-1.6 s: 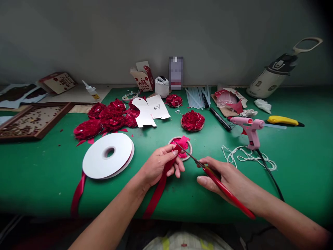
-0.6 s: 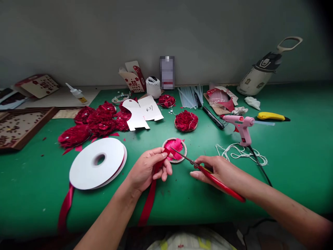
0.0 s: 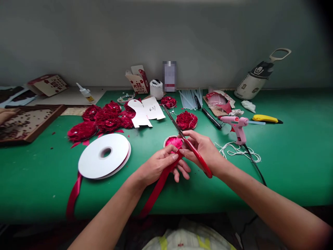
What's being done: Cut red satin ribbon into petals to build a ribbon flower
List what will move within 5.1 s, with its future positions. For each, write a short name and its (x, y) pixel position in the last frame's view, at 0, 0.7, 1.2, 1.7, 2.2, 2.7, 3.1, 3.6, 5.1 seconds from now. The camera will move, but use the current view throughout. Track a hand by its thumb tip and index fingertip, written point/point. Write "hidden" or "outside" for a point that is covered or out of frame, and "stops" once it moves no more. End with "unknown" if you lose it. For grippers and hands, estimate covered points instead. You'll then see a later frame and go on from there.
red-handled scissors: (188, 143) (215, 170) (203, 166) (204, 167) (204, 146) (187, 140) (205, 156) (203, 164) (189, 137)
long red satin ribbon: (162, 178) (157, 174) (159, 174) (160, 173) (160, 175) (160, 177) (156, 175) stops
left hand: (180, 153)/(184, 155) (171, 146)/(172, 150) (174, 147)/(176, 152) (174, 148)/(175, 153) (175, 151)/(177, 151) (176, 153)/(180, 155) (171, 146)/(173, 152) (174, 149)/(177, 155) (175, 151)/(177, 156)
right hand: (181, 151)/(179, 138) (204, 175)/(202, 168) (193, 172)/(195, 171) (193, 171)/(195, 169) (194, 153)/(191, 143) (179, 148)/(177, 135) (194, 162)/(194, 155) (193, 170)/(194, 168) (178, 142)/(179, 132)

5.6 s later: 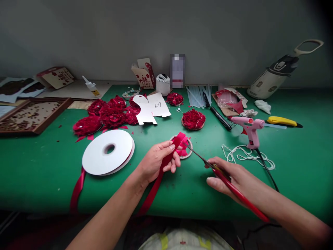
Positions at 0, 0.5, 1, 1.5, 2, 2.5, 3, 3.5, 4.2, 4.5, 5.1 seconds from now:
red-handled scissors: (219, 172) (211, 170) (210, 171) (214, 157) (198, 142) (224, 169) (211, 171) (210, 167) (194, 145) (198, 139) (216, 172)
long red satin ribbon: (160, 176) (163, 177) (163, 176) (163, 177) (164, 180) (162, 178) (165, 177) (165, 175) (167, 182) (163, 179) (166, 177)
left hand: (176, 145)/(177, 152) (180, 148)/(182, 155) (181, 149)/(182, 156) (179, 152)/(186, 149) (183, 153)/(188, 157) (178, 146)/(179, 153) (182, 147)/(184, 154) (181, 147)/(182, 154) (187, 153)/(190, 140) (184, 153)/(185, 160) (182, 147)/(183, 154)
right hand: (209, 179)/(207, 170) (199, 176)/(202, 176) (199, 177)/(201, 175) (201, 162)/(199, 154) (189, 148)/(188, 135) (211, 173)/(210, 164) (200, 178)/(206, 179) (199, 171)/(203, 171) (189, 154)/(182, 141) (191, 148)/(188, 134) (205, 179)/(207, 176)

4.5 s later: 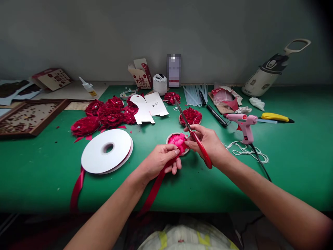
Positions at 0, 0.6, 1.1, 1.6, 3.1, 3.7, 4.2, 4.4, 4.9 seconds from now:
red-handled scissors: (194, 135) (211, 165) (207, 162) (207, 161) (203, 148) (220, 155) (208, 163) stops
long red satin ribbon: (161, 175) (164, 173) (164, 172) (162, 171) (157, 176) (153, 188) (154, 201) (155, 199) (155, 197)
short cut piece of red ribbon: hidden hidden hidden hidden (128, 169) (128, 169) (126, 171) (128, 170) (172, 135)
left hand: (181, 149)/(182, 156) (179, 144)/(180, 150) (180, 145)/(182, 151) (177, 147)/(176, 152) (175, 143)/(176, 150) (185, 168)/(183, 174) (186, 197)/(185, 202) (186, 195)/(186, 200) (187, 191)/(184, 195)
right hand: (187, 144)/(184, 131) (201, 173)/(204, 171) (197, 168)/(199, 166) (195, 165)/(200, 166) (192, 152)/(194, 147) (218, 159)/(220, 146) (127, 172)/(123, 171) (129, 171)/(132, 172) (169, 135)/(171, 136)

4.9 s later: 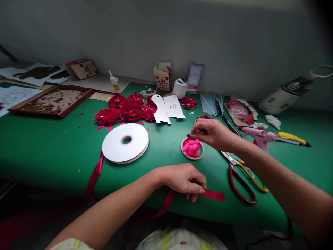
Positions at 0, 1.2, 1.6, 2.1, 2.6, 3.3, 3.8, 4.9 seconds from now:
red-handled scissors: (237, 169) (240, 164) (249, 164) (240, 174) (229, 171) (226, 170) (241, 157) (239, 176)
long red satin ribbon: (172, 194) (174, 171) (176, 172) (181, 172) (180, 171) (180, 169) (184, 167) (183, 170)
left hand: (204, 194)/(201, 198) (191, 143)/(190, 148) (196, 148)/(191, 153) (199, 148)/(196, 154) (199, 148)/(198, 155) (197, 148)/(195, 154) (195, 145)/(198, 144) (200, 148)/(199, 155)
right hand: (191, 137)/(192, 138) (241, 179)/(237, 162) (249, 174)/(241, 159) (233, 187)/(231, 190) (223, 181)/(220, 181) (218, 177)/(218, 183) (229, 168)/(224, 168) (228, 187)/(225, 185)

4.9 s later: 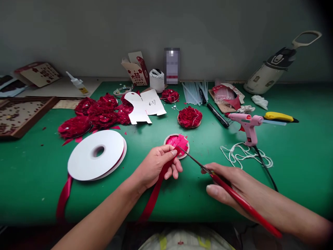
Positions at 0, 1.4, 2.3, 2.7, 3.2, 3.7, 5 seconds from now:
red-handled scissors: (219, 180) (218, 163) (221, 170) (208, 178) (208, 177) (208, 175) (196, 144)
long red satin ribbon: (160, 179) (160, 179) (153, 183) (155, 182) (155, 180) (155, 179) (155, 190)
left hand: (178, 149)/(179, 157) (174, 148)/(181, 144) (173, 149)/(175, 157) (176, 151)/(178, 159) (175, 151)/(177, 158) (175, 151)/(177, 159) (181, 160)/(185, 161)
right hand: (210, 193)/(209, 187) (208, 167)/(203, 164) (206, 174)/(204, 166) (195, 184)/(198, 181) (196, 184)/(196, 177) (195, 180)/(197, 178) (185, 154)/(183, 137)

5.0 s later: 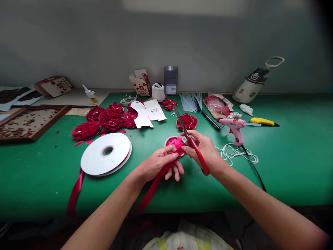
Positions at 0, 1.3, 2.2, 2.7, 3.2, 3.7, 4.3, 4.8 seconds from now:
red-handled scissors: (191, 141) (201, 166) (200, 167) (200, 164) (217, 154) (185, 140) (210, 167) (199, 165)
long red satin ribbon: (158, 178) (159, 170) (158, 171) (155, 170) (154, 172) (157, 176) (156, 172) (158, 170)
left hand: (179, 153)/(183, 155) (174, 148)/(176, 152) (174, 148)/(174, 153) (167, 146)/(169, 150) (168, 141)/(169, 142) (174, 148)/(178, 151) (171, 144)/(171, 149) (174, 147)/(176, 150)
right hand: (183, 149)/(181, 136) (191, 172)/(192, 169) (190, 172)/(194, 171) (192, 167)/(194, 168) (205, 154)/(206, 162) (178, 146)/(176, 135) (199, 174)/(201, 172) (189, 172)/(194, 171)

